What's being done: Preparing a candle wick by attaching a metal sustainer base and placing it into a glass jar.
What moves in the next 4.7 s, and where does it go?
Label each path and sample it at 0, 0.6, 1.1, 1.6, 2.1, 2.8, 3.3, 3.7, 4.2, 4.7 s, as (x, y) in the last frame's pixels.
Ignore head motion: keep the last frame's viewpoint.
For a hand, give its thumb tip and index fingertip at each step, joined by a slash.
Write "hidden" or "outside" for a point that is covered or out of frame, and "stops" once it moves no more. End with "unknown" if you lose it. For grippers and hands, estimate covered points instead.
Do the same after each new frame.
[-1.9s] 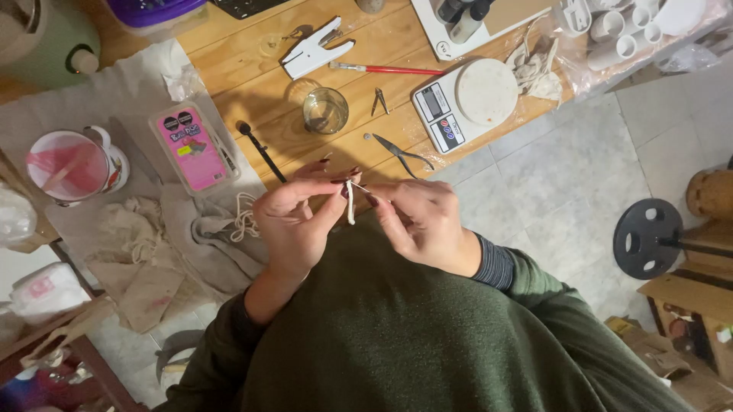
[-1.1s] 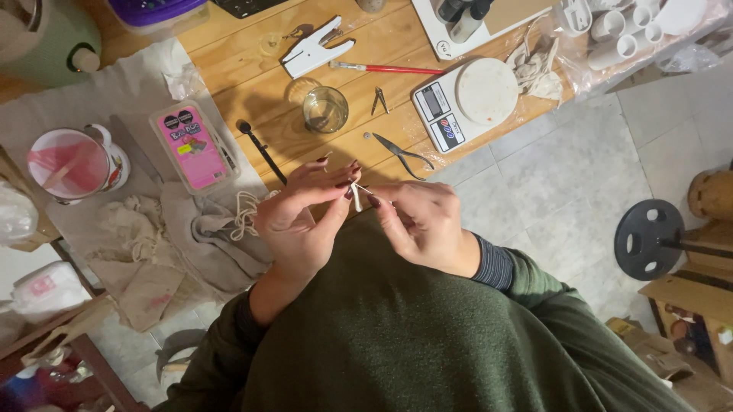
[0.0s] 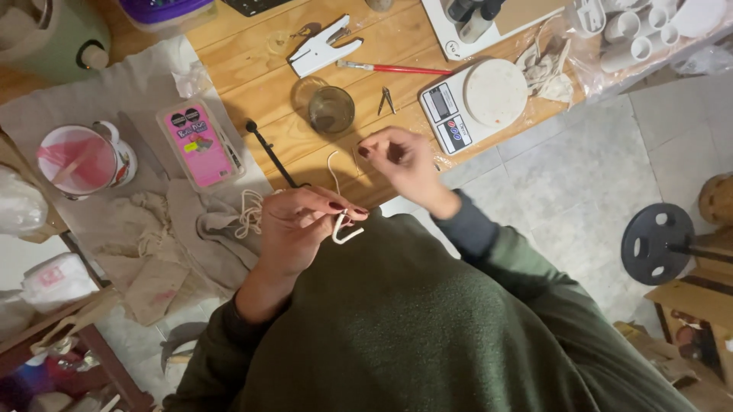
long white candle wick: (338, 233) (336, 241) (336, 241) (336, 246) (338, 245) (325, 205) (309, 198) (312, 203) (325, 219) (332, 225)
thin toothpick: (356, 164) hidden hidden hidden hidden hidden hidden hidden hidden (362, 216)
left hand: (335, 214)/(333, 211) (340, 222)/(341, 218) (340, 221)/(345, 216) (340, 224)/(341, 218) (341, 225)/(343, 220) (318, 196)/(320, 186) (300, 190)/(296, 178) (305, 193)/(305, 182) (316, 208)/(319, 190) (324, 216)/(326, 200)
right hand: (368, 153)/(366, 146) (366, 222)/(353, 217) (370, 222)/(360, 216) (370, 225)/(359, 222) (377, 222)/(366, 216) (357, 163)/(369, 161) (361, 173)/(376, 163) (373, 170)/(377, 163) (403, 203)/(402, 206) (382, 229)/(383, 227)

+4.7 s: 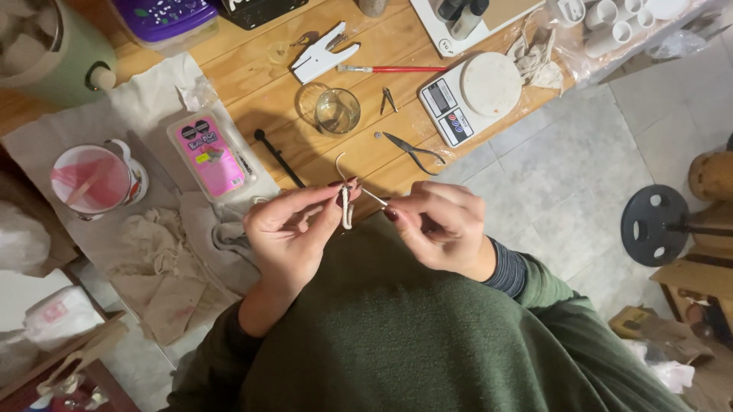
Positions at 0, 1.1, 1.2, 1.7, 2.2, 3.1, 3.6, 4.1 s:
long white candle wick: (345, 209) (357, 210) (357, 211) (361, 212) (362, 210) (368, 214) (356, 207) (360, 211)
left hand: (337, 201)/(338, 185) (347, 203)/(341, 201) (348, 204)/(342, 203) (349, 207)/(346, 203) (349, 206)/(348, 203) (356, 211)/(351, 204) (348, 199)/(341, 193) (353, 207)/(348, 199)
right hand: (394, 208)/(394, 205) (387, 215)/(389, 214) (386, 217)/(387, 214) (384, 217)/(387, 215) (387, 217)/(390, 213) (391, 220)/(393, 214) (390, 222)/(392, 221) (396, 219)/(396, 216)

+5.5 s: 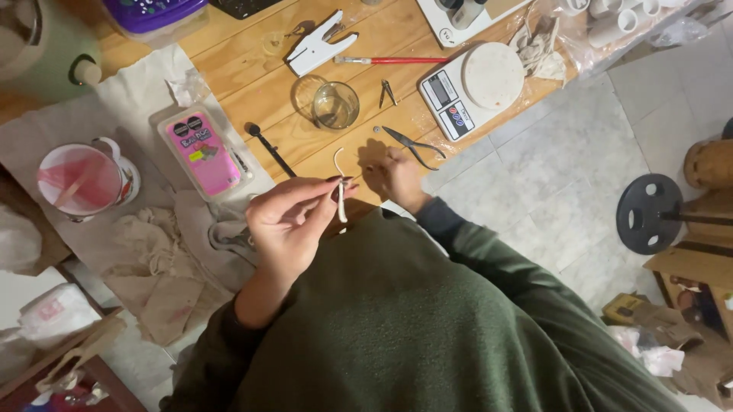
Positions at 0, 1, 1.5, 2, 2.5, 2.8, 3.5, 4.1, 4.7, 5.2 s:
long white candle wick: (341, 203) (366, 225) (362, 229) (359, 231) (377, 221) (380, 192) (377, 184) (396, 153) (394, 139) (395, 135)
left hand: (331, 195)/(334, 180) (362, 210)/(368, 202) (356, 211)/(364, 203) (358, 214)/(362, 208) (367, 216)/(375, 210) (355, 217)/(371, 206) (369, 207)/(378, 196) (375, 216)/(395, 199) (387, 213)/(393, 202) (388, 209)/(392, 199)
right hand: (371, 169)/(368, 163) (400, 207)/(388, 197) (398, 209)/(390, 206) (401, 200)/(386, 191) (388, 187)/(383, 187) (403, 130)/(394, 129) (426, 137)/(425, 100) (401, 158)/(392, 169) (398, 145)/(386, 157) (399, 143)/(386, 155)

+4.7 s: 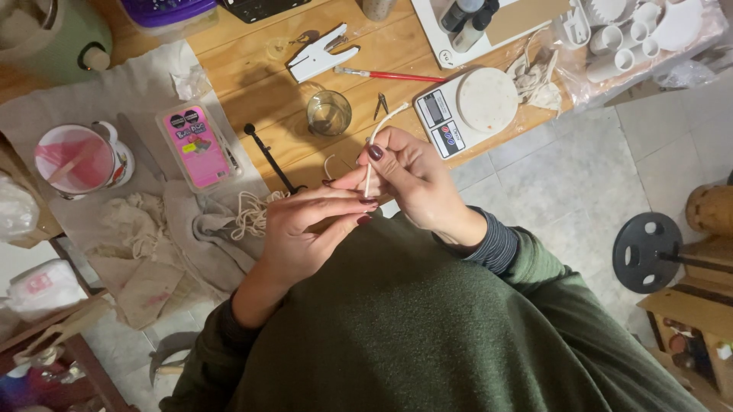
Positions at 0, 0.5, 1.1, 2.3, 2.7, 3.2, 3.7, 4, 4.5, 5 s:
long white candle wick: (372, 143) (373, 140) (276, 185) (324, 203) (341, 212) (350, 228) (349, 226) (354, 219) (355, 213) (352, 207)
small metal wick sustainer: hidden hidden hidden (329, 234) (347, 255) (350, 258) (350, 255) (352, 251) (349, 242) (354, 244)
needle-nose pliers: (401, 158) (401, 158) (401, 158) (408, 144) (397, 239) (390, 248) (393, 246) (394, 245) (385, 227) (412, 161)
left hand: (361, 214)/(366, 203) (361, 210)/(365, 200) (240, 215)/(241, 203) (323, 238)/(310, 233) (323, 280)/(328, 254) (329, 275)/(333, 261) (337, 268)/(334, 258) (342, 254)/(331, 250) (342, 251)/(334, 239) (348, 253)/(336, 246)
right hand: (376, 150)/(365, 160) (377, 147)/(365, 159) (407, 121)/(385, 113) (410, 158)/(412, 155) (426, 246)/(403, 222) (420, 254)/(408, 232) (421, 254)/(418, 232) (428, 247)/(426, 230) (419, 236)/(412, 214) (421, 177)/(426, 173)

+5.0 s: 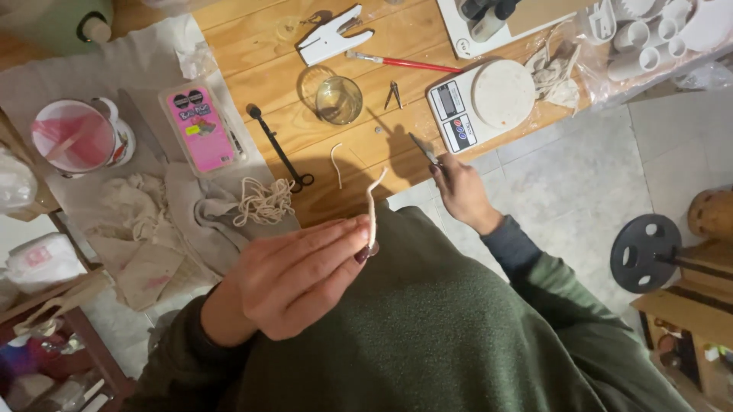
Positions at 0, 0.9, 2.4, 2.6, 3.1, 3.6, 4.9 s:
long white candle wick: (371, 208) (358, 91) (332, 99) stops
small metal wick sustainer: (378, 129) (378, 129) hidden hidden (309, 181) (297, 180) (327, 145)
needle-nose pliers: (428, 154) (425, 132) (418, 135) stops
left hand: (365, 258)/(353, 250) (349, 107)/(350, 103) (309, 186)/(310, 184) (312, 183)/(314, 177) (304, 183)/(305, 175) (290, 181)/(292, 175) (317, 155)/(319, 140)
right hand: (434, 169)/(439, 165) (420, 154)/(424, 136) (382, 133)/(376, 121) (381, 148)/(380, 132) (354, 176)/(349, 172) (345, 182)/(336, 177) (336, 156)/(352, 151)

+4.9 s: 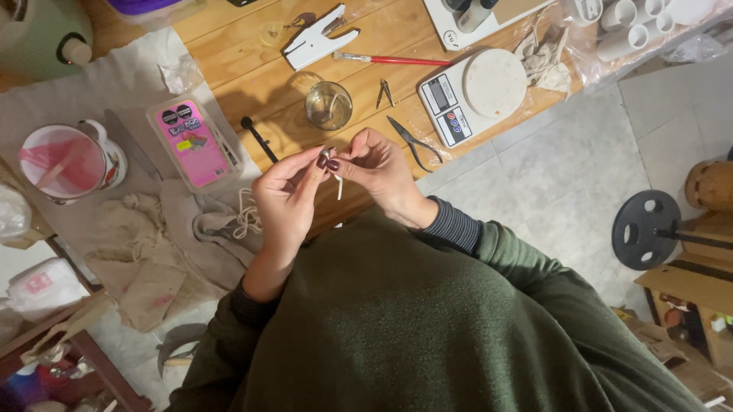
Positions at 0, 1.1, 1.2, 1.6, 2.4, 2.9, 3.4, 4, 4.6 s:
short white candle wick: (339, 183) (335, 195) (348, 200) (361, 224) (363, 230) (366, 234) (365, 223) (368, 232) (359, 222)
small metal wick sustainer: (329, 152) (334, 180) (349, 185) (366, 207) (363, 214) (365, 215) hidden hidden hidden
left hand: (319, 163)/(321, 148) (320, 186)/(326, 170) (334, 194)/(340, 177) (348, 218)/(356, 199) (353, 226)/(349, 212) (355, 228)/(351, 215) (352, 227)/(351, 215) (350, 230)/(350, 216) (346, 225)/(349, 207)
right hand: (339, 163)/(355, 157) (414, 145)/(402, 135) (431, 187)/(423, 186) (406, 215)/(399, 213) (401, 232)/(401, 226) (395, 231)/(394, 225) (391, 225)/(394, 220) (392, 229)/(393, 222) (380, 228)/(382, 221)

